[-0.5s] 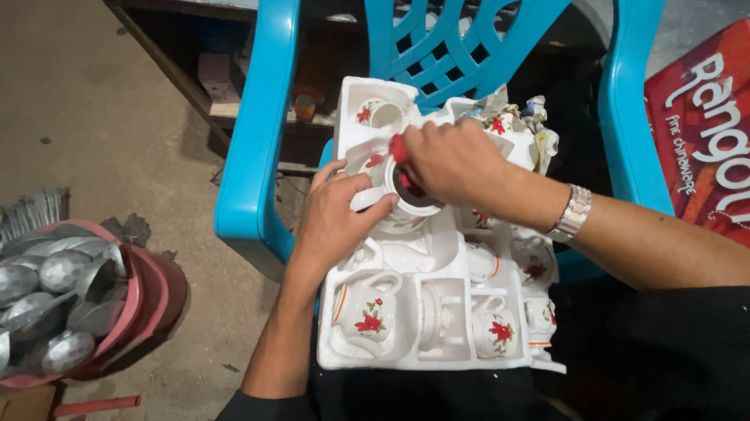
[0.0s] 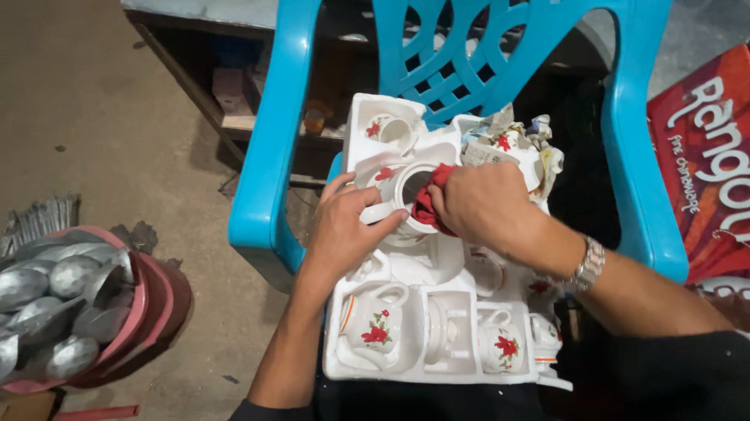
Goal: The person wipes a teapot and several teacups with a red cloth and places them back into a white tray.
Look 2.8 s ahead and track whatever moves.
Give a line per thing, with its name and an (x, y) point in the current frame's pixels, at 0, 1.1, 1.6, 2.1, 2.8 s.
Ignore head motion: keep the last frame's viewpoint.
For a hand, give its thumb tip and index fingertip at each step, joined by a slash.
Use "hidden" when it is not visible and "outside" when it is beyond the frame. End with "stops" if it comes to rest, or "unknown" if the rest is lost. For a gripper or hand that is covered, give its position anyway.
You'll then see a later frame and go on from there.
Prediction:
red cloth: (432, 198) (416, 218) (413, 201) (410, 194) (408, 188)
left hand: (404, 216)/(379, 210) (398, 215)/(385, 211) (388, 214)/(377, 207) (388, 210)/(373, 210) (386, 204)/(372, 212)
right hand: (431, 190)/(469, 209) (422, 226)/(405, 190) (418, 214)/(394, 177) (413, 206)/(399, 170) (413, 202)/(400, 166)

